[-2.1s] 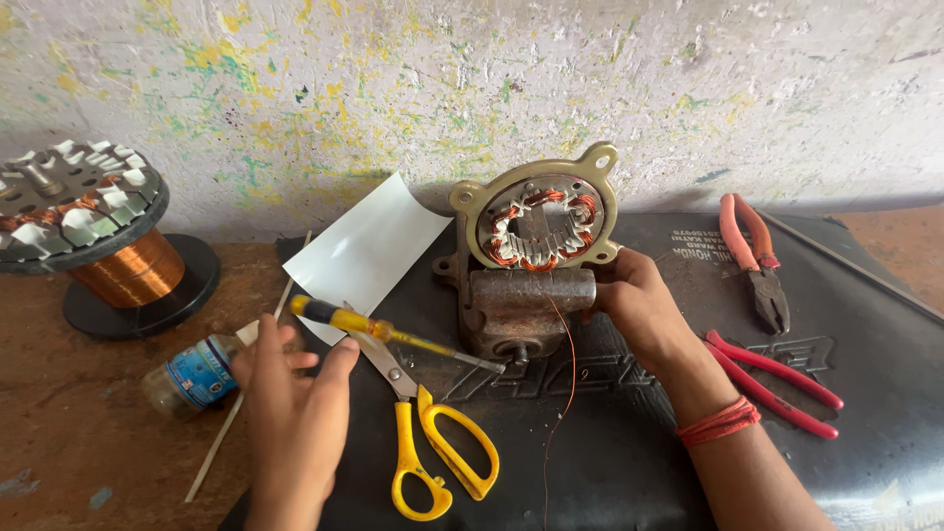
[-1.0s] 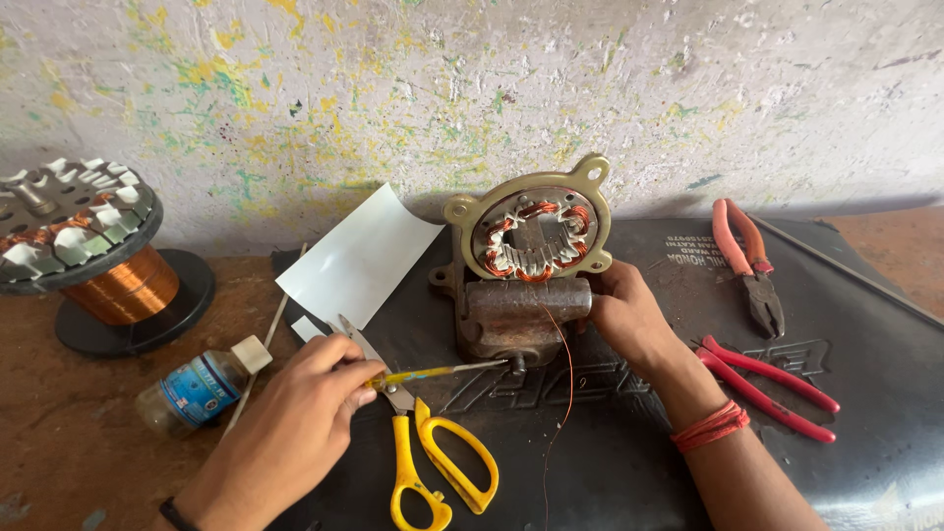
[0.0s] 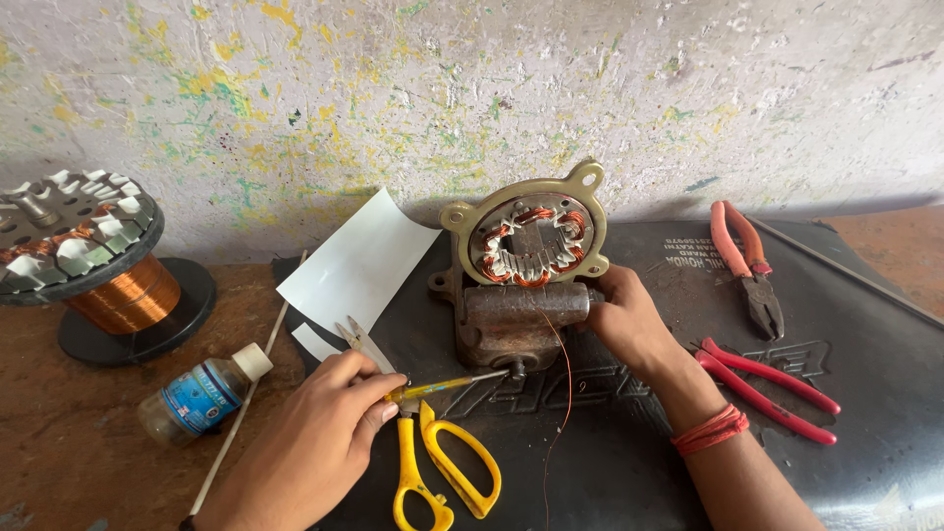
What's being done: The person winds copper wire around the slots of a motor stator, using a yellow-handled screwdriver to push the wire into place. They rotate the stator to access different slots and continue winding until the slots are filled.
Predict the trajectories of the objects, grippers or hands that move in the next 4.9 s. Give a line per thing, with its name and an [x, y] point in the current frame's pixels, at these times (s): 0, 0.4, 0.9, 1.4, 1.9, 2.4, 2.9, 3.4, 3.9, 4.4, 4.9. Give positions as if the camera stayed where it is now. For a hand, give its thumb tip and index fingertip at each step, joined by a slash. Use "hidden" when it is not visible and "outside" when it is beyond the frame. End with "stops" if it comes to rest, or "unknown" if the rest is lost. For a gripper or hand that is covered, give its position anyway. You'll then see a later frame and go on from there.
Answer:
yellow-handled screwdriver: [401, 392] [405, 383] [413, 359] [402, 350] [433, 318] [444, 314] [436, 304] [441, 321] [435, 320] [434, 314] [434, 312]
left hand: [392, 405]/[401, 373] [374, 410]/[399, 365] [395, 368]/[394, 351] [328, 289]/[339, 283] [307, 252]/[315, 160] [480, 349]/[420, 237] [486, 308]/[425, 218] [513, 326]/[448, 215] [498, 303]/[454, 214] [502, 301]/[500, 254] [503, 307]/[498, 262]
right hand: [566, 303]/[551, 284] [553, 347]/[537, 291] [531, 343]/[528, 296] [531, 342]/[526, 296] [531, 342]/[528, 294] [528, 343]/[528, 291] [552, 340]/[536, 290] [574, 334]/[552, 282] [578, 337]/[554, 278] [571, 332]/[552, 281] [643, 282]/[629, 276]

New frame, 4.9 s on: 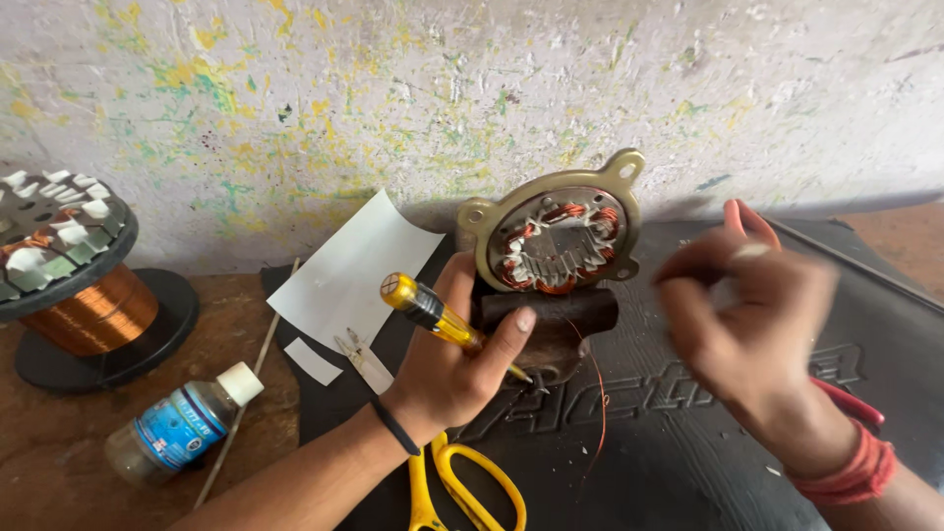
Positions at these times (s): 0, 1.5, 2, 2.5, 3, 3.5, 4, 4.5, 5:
yellow-handled screwdriver: [450, 324] [443, 274] [558, 310] [563, 328] [562, 332] [573, 322] [615, 306] [613, 306] [621, 297]
motor stator in brass-colored frame: [558, 236] [568, 226] [562, 194] [557, 225] [553, 227] [562, 231] [572, 239] stops
left hand: [530, 318]/[519, 266] [502, 319]/[511, 282] [502, 303]/[510, 271] [538, 343]/[521, 280] [543, 373]/[525, 273] [548, 369]/[527, 266] [549, 368]/[525, 267] [548, 372]/[520, 257] [548, 380]/[518, 275]
right hand: [682, 286]/[665, 280] [414, 325]/[391, 288] [505, 271]/[506, 251] [542, 268]/[564, 254] [543, 300]/[558, 255] [562, 276]/[581, 252] [625, 261]/[647, 240] [622, 287]/[653, 223] [637, 265]/[686, 193]

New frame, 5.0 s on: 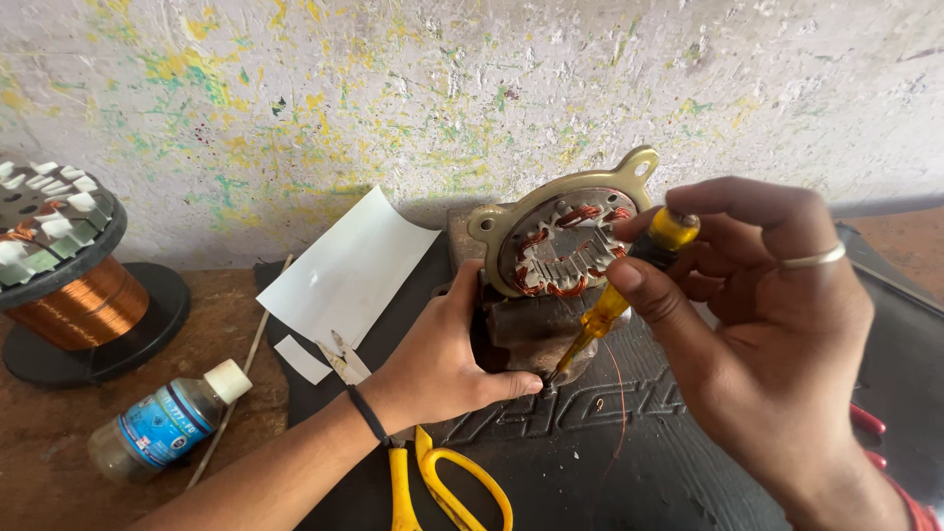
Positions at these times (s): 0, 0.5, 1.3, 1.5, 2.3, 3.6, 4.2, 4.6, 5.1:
yellow-handled screwdriver: [612, 302] [618, 299] [639, 304] [641, 303] [630, 296] [654, 308] [813, 302] [713, 279] [713, 279]
strand of copper wire: [622, 395] [622, 395] [622, 395] [622, 395] [622, 395] [622, 395] [622, 395] [622, 395] [585, 355]
left hand: [539, 384]/[511, 276] [547, 375]/[529, 266] [543, 374]/[529, 271] [544, 371]/[528, 270] [558, 367]/[528, 273] [547, 367]/[526, 268] [533, 348]/[513, 261] [579, 311]/[554, 249] [565, 302]/[554, 271]
right hand: [630, 269]/[683, 194] [644, 233]/[677, 203] [679, 240]/[693, 221] [677, 250]/[674, 243] [646, 255]/[632, 260] [679, 263]/[671, 240] [814, 215]/[822, 240] [657, 308]/[654, 294] [623, 431]/[624, 427]

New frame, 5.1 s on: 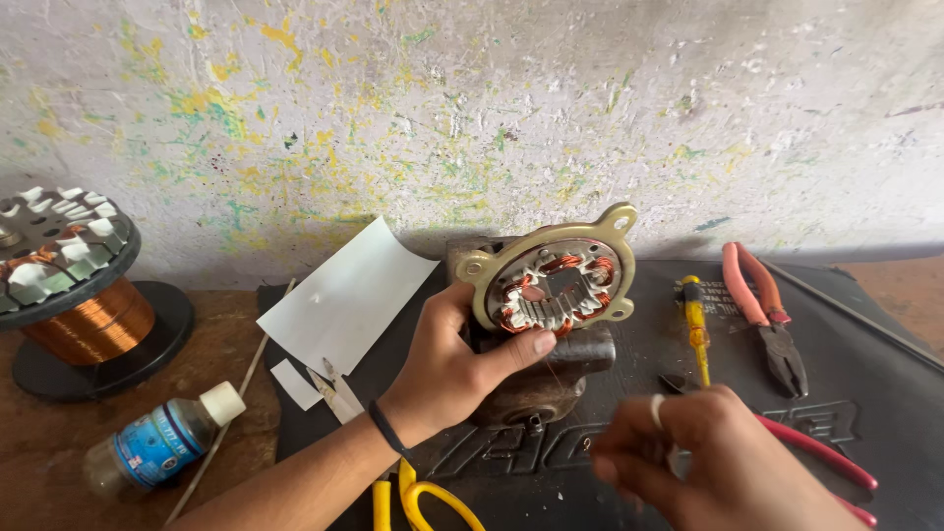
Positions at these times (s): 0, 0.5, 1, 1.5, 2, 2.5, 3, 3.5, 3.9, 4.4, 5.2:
strand of copper wire: [568, 395] [578, 440] [539, 361] [540, 354] [573, 406] [568, 405] [566, 433] [541, 367] [554, 395] [500, 427] [581, 411]
left hand: [547, 343]/[540, 311] [540, 343]/[537, 306] [487, 347]/[459, 328] [583, 489]/[527, 459] [563, 480]/[511, 470] [569, 462]/[517, 457] [597, 508]/[555, 509] [537, 392]/[534, 456] [570, 451]/[528, 517] [492, 353]/[506, 421] [520, 387]/[521, 414]
right hand: [604, 474]/[607, 469] outside/[630, 509] [557, 423]/[544, 384] [550, 407]/[536, 381] [552, 397]/[548, 369] [557, 376]/[555, 356] [558, 382]/[557, 364] [566, 359]/[561, 366] [566, 349]/[561, 367] [554, 382]/[545, 365] [568, 357]/[580, 347]

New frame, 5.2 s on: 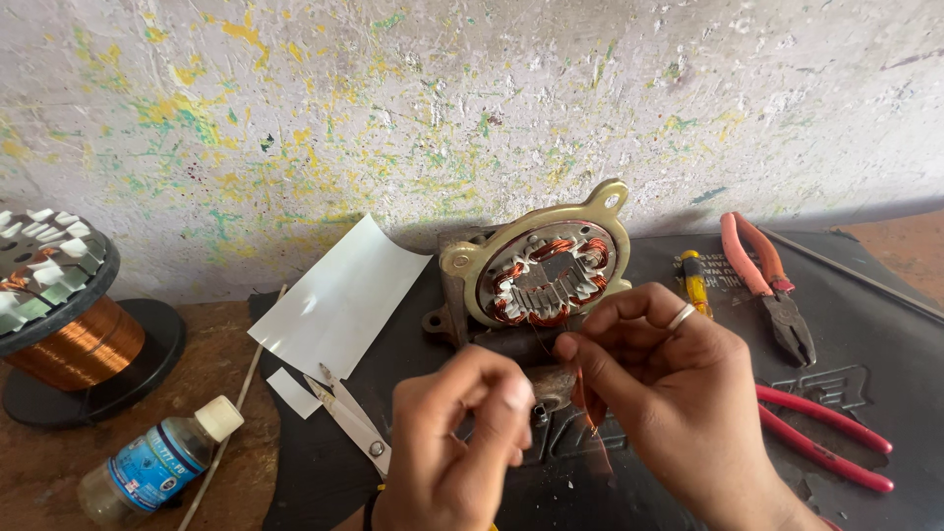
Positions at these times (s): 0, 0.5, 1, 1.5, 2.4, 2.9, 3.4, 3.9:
strand of copper wire: [584, 401] [565, 399] [508, 341] [517, 336] [522, 324] [513, 328] [460, 506] [551, 469]
left hand: [520, 381]/[523, 409] [621, 497]/[570, 507] [515, 361]/[526, 432] [518, 354]/[506, 440] [510, 337]/[489, 429] [510, 332]/[461, 416] [503, 323]/[463, 416] [532, 350]/[540, 390]
right hand: [569, 345]/[580, 334] [565, 347]/[568, 341] [564, 361]/[566, 333] [568, 344]/[563, 328] [548, 338]/[573, 327] [556, 354]/[654, 185] [552, 331]/[544, 273] [556, 337]/[525, 258]

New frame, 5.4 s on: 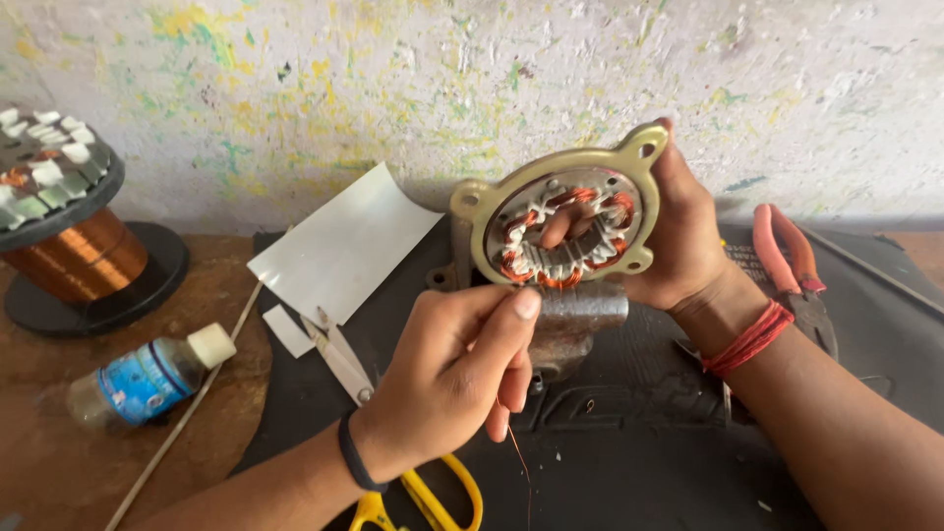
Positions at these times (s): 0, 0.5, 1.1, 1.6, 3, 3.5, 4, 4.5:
strand of copper wire: [519, 457] [510, 451] [546, 299] [516, 308] [495, 338] [531, 315] [505, 313] [521, 361]
left hand: [524, 296]/[516, 367] [523, 296]/[539, 352] [540, 350]/[545, 323] [497, 348]/[501, 345] [442, 417]/[465, 389] [542, 356]/[527, 351] [490, 364]/[496, 382] [558, 380]/[533, 297]
right hand: [670, 117]/[550, 168] [636, 269]/[561, 200] [581, 284]/[555, 221] [559, 300]/[550, 200] [560, 300]/[553, 213] [558, 307]/[547, 228] [555, 301]/[551, 216] [556, 300]/[551, 225]

